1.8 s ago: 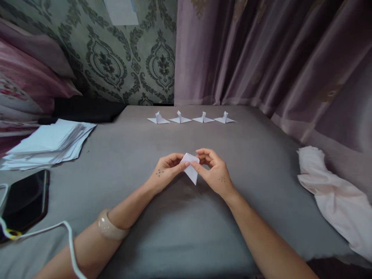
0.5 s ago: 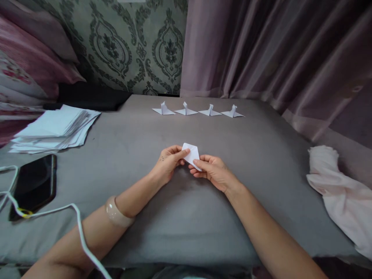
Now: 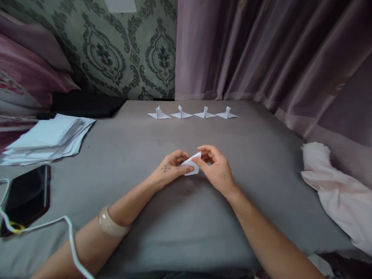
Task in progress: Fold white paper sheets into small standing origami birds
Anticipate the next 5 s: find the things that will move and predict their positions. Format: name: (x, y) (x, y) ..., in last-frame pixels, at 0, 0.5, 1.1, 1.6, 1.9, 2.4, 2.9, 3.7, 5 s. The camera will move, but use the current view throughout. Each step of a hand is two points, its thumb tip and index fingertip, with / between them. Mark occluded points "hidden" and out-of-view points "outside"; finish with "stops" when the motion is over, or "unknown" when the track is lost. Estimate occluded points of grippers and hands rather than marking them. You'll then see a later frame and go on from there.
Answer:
white folded paper bird: (192, 164) (193, 154) (193, 152) (193, 154) (192, 155) (192, 155) (192, 156) (191, 165) (184, 167)
left hand: (196, 168)/(190, 161) (193, 157)/(189, 155) (192, 159)/(189, 154) (192, 159)/(191, 156) (193, 160)/(192, 157) (193, 160)/(193, 156) (192, 161)/(192, 158) (193, 159)/(189, 152) (187, 152)/(184, 157)
right hand: (194, 158)/(198, 149) (197, 157)/(202, 151) (197, 158)/(197, 156) (196, 160)/(194, 159) (196, 160)/(194, 160) (195, 160)/(194, 159) (193, 161)/(194, 159) (195, 160)/(194, 156) (184, 163)/(184, 165)

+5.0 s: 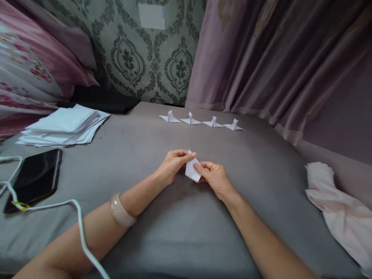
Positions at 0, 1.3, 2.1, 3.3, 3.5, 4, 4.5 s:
white folded paper bird: (193, 168) (195, 162) (194, 161) (194, 159) stops
left hand: (198, 154)/(193, 159) (186, 165)/(198, 163) (184, 160)/(191, 159) (192, 150)/(188, 157) (191, 154)/(188, 157) (191, 155)/(187, 157) (192, 147)/(187, 157)
right hand: (194, 164)/(192, 167) (206, 161)/(196, 159) (201, 160)/(198, 161) (200, 157)/(200, 161) stops

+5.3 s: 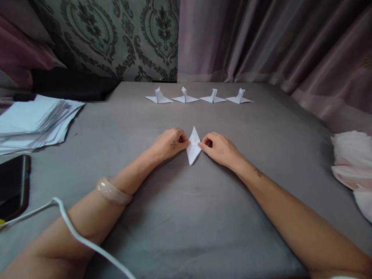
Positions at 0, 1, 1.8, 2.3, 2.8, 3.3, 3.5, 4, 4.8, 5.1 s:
white folded paper bird: (194, 146) (194, 146) (198, 144) (203, 135) (203, 140) (202, 148) (202, 148) (199, 146) stops
left hand: (188, 143)/(184, 144) (179, 146)/(186, 152) (197, 144)/(190, 139) (207, 147)/(200, 135) (200, 138)/(198, 131) (193, 145)/(193, 149) (194, 145)/(192, 149) stops
right hand: (201, 143)/(204, 147) (209, 151)/(199, 151) (205, 147)/(206, 131) (205, 141)/(205, 134) (204, 143)/(205, 137) (208, 145)/(206, 140) (212, 147)/(207, 141) (210, 148)/(200, 147) (206, 152)/(196, 151) (206, 152)/(196, 151)

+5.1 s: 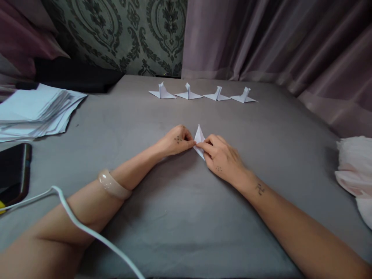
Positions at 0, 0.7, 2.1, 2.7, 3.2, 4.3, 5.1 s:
white folded paper bird: (199, 143) (202, 145) (209, 136) (219, 128) (215, 138) (204, 150) (203, 147)
left hand: (194, 143)/(190, 147) (190, 152)/(193, 151) (207, 134)/(204, 132) (206, 132)/(204, 133) (192, 135)/(194, 123) (198, 146)/(196, 151) (197, 144)/(193, 149)
right hand: (207, 150)/(197, 148) (216, 146)/(203, 142) (205, 144)/(214, 124) (215, 135)/(212, 135) (224, 138)/(215, 134) (213, 148)/(212, 158) (210, 146)/(211, 151)

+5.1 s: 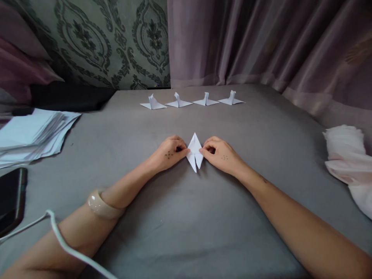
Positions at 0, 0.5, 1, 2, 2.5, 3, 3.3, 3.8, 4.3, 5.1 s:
white folded paper bird: (195, 152) (195, 154) (196, 155) (196, 155) (195, 133) (201, 131) (199, 137) (201, 139) (199, 143) (199, 147)
left hand: (189, 150)/(186, 155) (189, 153)/(185, 155) (190, 153)/(193, 149) (194, 156)/(188, 153) (189, 143)/(187, 142) (193, 147)/(196, 144) (193, 140)/(192, 139) (197, 143)/(193, 137) (198, 146)/(197, 145) (201, 147)/(198, 145)
right hand: (201, 150)/(203, 155) (201, 152)/(205, 156) (200, 152)/(203, 150) (211, 149)/(204, 148) (209, 144)/(208, 135) (206, 142)/(208, 136) (205, 140)/(201, 141) (207, 139)/(203, 140) (202, 143)/(198, 144) (200, 145)/(199, 148)

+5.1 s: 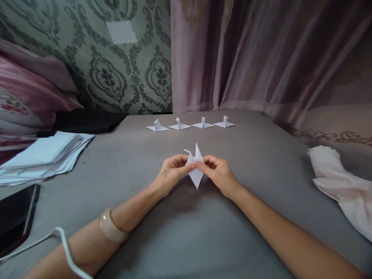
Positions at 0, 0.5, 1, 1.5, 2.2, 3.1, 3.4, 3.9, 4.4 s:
white folded paper bird: (196, 165) (195, 166) (192, 164) (188, 161) (186, 158) (190, 159) (195, 161) (193, 157) (192, 157)
left hand: (197, 165)/(195, 163) (197, 164)/(193, 166) (193, 162)/(190, 164) (186, 156)/(187, 159) (188, 155)/(182, 159) (186, 162)/(191, 159) (189, 167)/(194, 161) (190, 164)/(193, 161) (193, 161)/(194, 161)
right hand: (196, 163)/(196, 165) (196, 162)/(196, 163) (194, 162)/(192, 167) (188, 173)/(189, 175) (186, 179)/(187, 175) (195, 160)/(195, 158) (197, 161)/(197, 163) (199, 164)/(193, 159) (199, 165)/(192, 159)

